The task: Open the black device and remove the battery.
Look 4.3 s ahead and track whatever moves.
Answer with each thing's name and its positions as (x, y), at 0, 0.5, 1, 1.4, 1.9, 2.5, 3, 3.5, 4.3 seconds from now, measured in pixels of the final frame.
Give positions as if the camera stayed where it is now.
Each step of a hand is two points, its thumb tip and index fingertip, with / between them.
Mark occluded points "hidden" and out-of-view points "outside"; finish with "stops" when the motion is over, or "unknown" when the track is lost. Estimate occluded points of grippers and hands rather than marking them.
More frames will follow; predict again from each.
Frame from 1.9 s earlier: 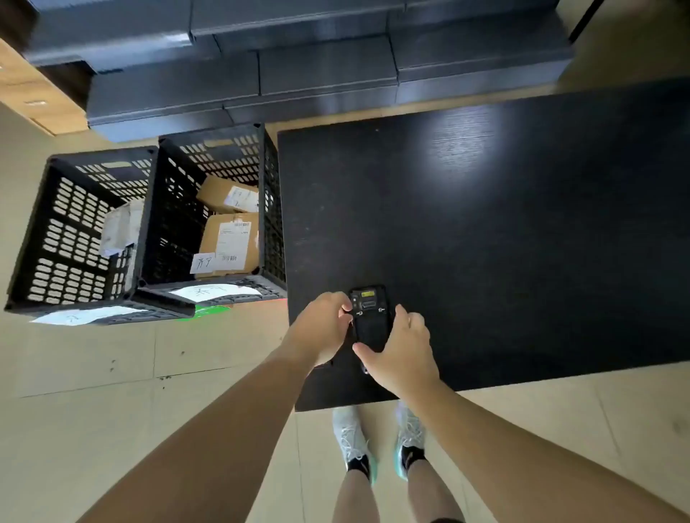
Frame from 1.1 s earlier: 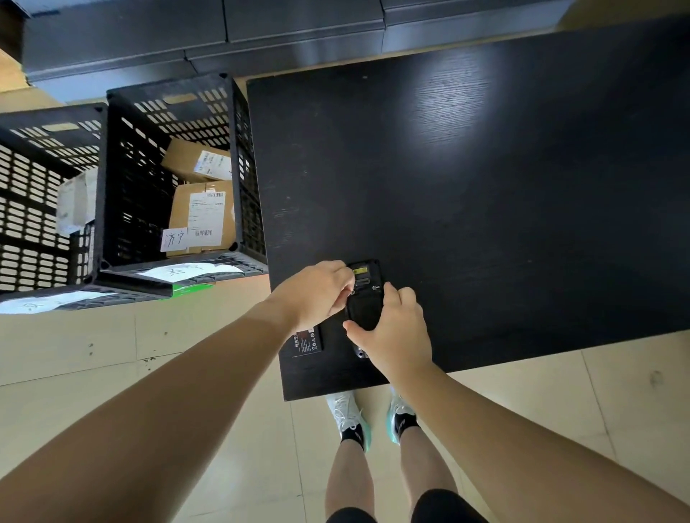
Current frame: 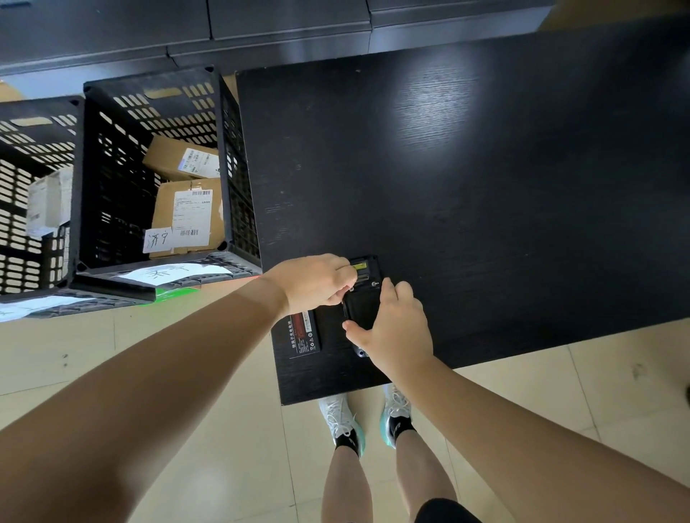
black handheld scanner: (363, 301) (361, 300) (363, 300) (371, 302) (374, 300) (376, 301) (378, 296) (381, 295) (379, 310)
left hand: (341, 278)/(341, 282) (342, 280)/(341, 281) (329, 283)/(338, 288) (375, 310)/(339, 254) (374, 313)/(338, 257) (373, 314)/(337, 257) (374, 313)/(338, 258) (372, 314)/(337, 258) (372, 312)/(330, 257)
right hand: (345, 319)/(390, 273) (345, 319)/(390, 272) (343, 319)/(388, 272) (391, 283)/(386, 280) (383, 283)/(382, 285) (382, 278)/(387, 279) (372, 274)/(365, 274) (371, 273)/(363, 273) (391, 283)/(383, 277)

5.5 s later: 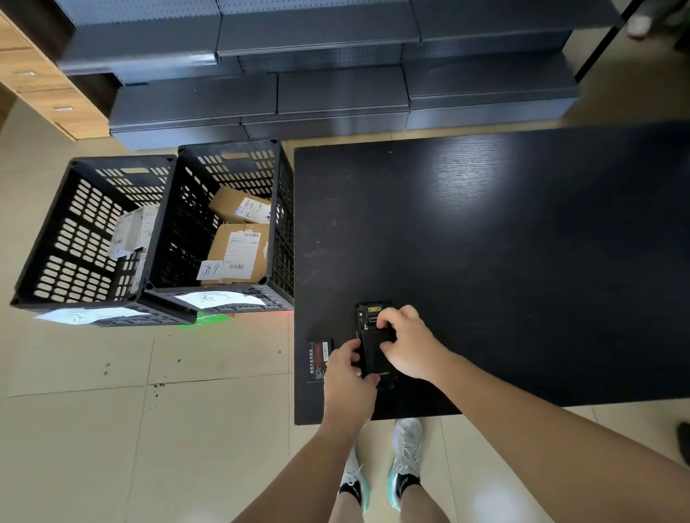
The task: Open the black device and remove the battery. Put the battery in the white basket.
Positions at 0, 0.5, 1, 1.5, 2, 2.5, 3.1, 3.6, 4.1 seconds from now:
black handheld scanner: (374, 343) (379, 338) (381, 340) (388, 337) (388, 337) (388, 337) (388, 337) (378, 346) (378, 346)
black battery cover: (374, 354) (378, 351) (379, 353) (396, 337) (448, 343) stops
left hand: (372, 377)/(363, 340) (373, 377)/(369, 344) (367, 363)/(373, 343) (382, 346)/(377, 326) (433, 358)/(432, 336) (444, 366)/(422, 337) (368, 371)/(366, 348) (370, 369)/(365, 355) (368, 385)/(358, 371)
right hand: (385, 343)/(377, 328) (389, 355)/(396, 343) (392, 357)/(395, 346) (408, 340)/(413, 329) (454, 353)/(462, 338) (453, 356)/(462, 338) (394, 369)/(394, 346) (392, 369)/(393, 344) (395, 378)/(402, 352)

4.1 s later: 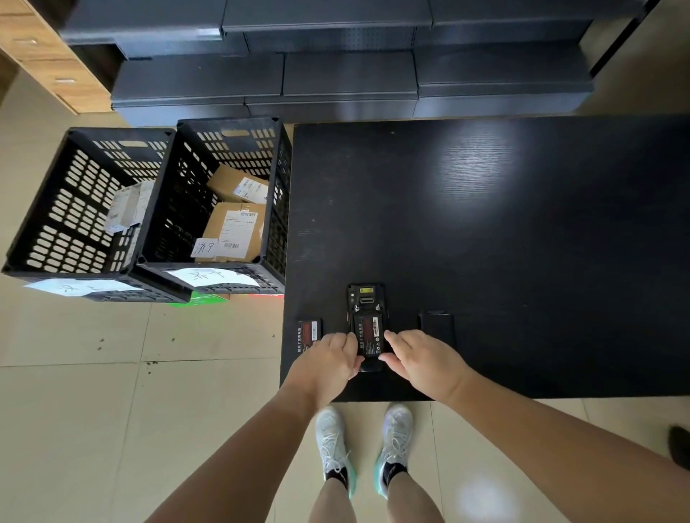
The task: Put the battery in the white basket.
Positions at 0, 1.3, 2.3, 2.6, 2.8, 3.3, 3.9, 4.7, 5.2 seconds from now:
black handheld scanner: (368, 326) (368, 311) stops
black battery with red label: (369, 334) (369, 331) (510, 303) outside outside outside outside outside outside
left hand: (356, 366)/(347, 352) (358, 343)/(358, 338) (488, 327)/(494, 318) outside outside outside outside outside outside
right hand: (384, 361)/(392, 334) (378, 342)/(385, 335) (524, 337)/(534, 325) outside outside outside outside outside outside

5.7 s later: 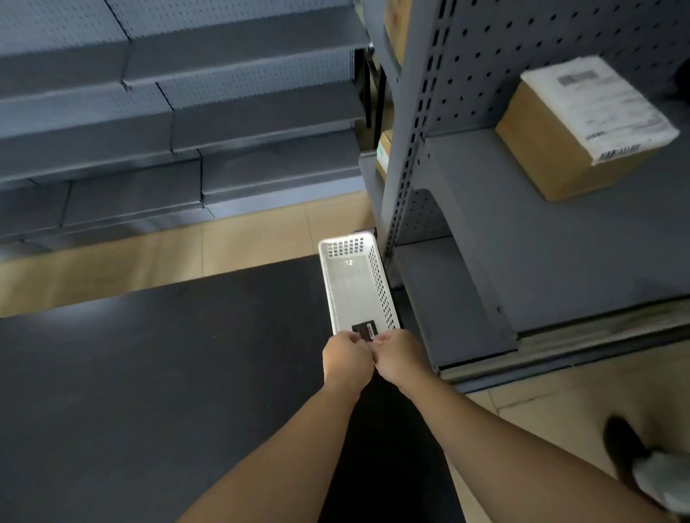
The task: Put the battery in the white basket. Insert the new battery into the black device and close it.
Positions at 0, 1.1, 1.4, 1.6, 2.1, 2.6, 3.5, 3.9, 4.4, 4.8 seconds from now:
left hand: (357, 345)/(365, 344) outside unknown
right hand: (371, 347)/(373, 360) outside outside outside outside outside outside outside outside outside

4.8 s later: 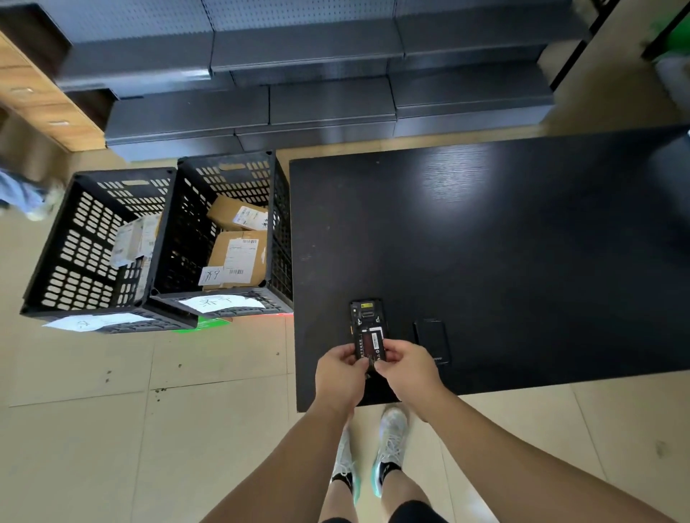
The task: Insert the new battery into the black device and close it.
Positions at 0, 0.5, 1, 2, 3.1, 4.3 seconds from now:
left hand: (363, 363)/(363, 348) (367, 364)/(365, 349) (369, 360)/(364, 351) (364, 354)/(352, 346) (399, 347)/(394, 333) (436, 347)/(428, 347)
right hand: (377, 365)/(374, 344) (383, 363)/(378, 345) (383, 361)/(382, 342) (384, 351)/(392, 336) (428, 344)/(430, 335) (450, 353)/(448, 347)

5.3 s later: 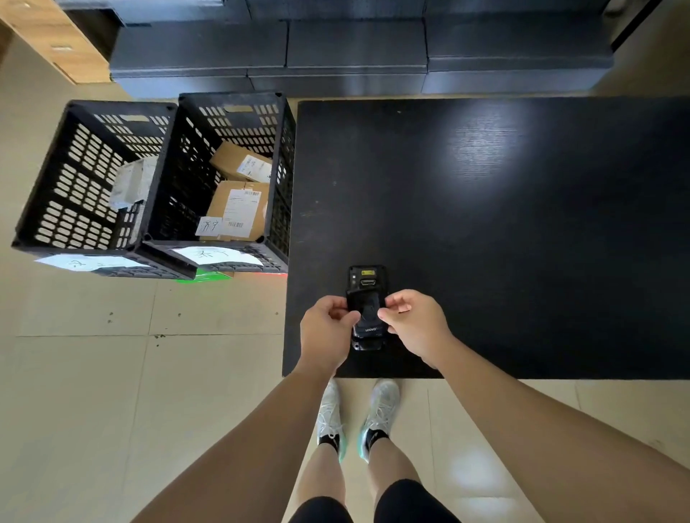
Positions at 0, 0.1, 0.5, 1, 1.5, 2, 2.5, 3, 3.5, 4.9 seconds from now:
left hand: (356, 313)/(351, 305) (357, 313)/(353, 306) (355, 318)/(352, 312) (356, 320)/(353, 314) (357, 318)/(352, 308) (357, 309)/(350, 299) (358, 301)/(355, 303) (358, 301)/(354, 302) (356, 287)/(356, 289) (353, 290)/(351, 289)
right hand: (380, 311)/(384, 306) (382, 312)/(385, 307) (382, 319)/(385, 314) (384, 321)/(388, 315) (383, 318)/(386, 314) (380, 318)/(386, 308) (377, 303)/(388, 305) (365, 297)/(386, 299) stops

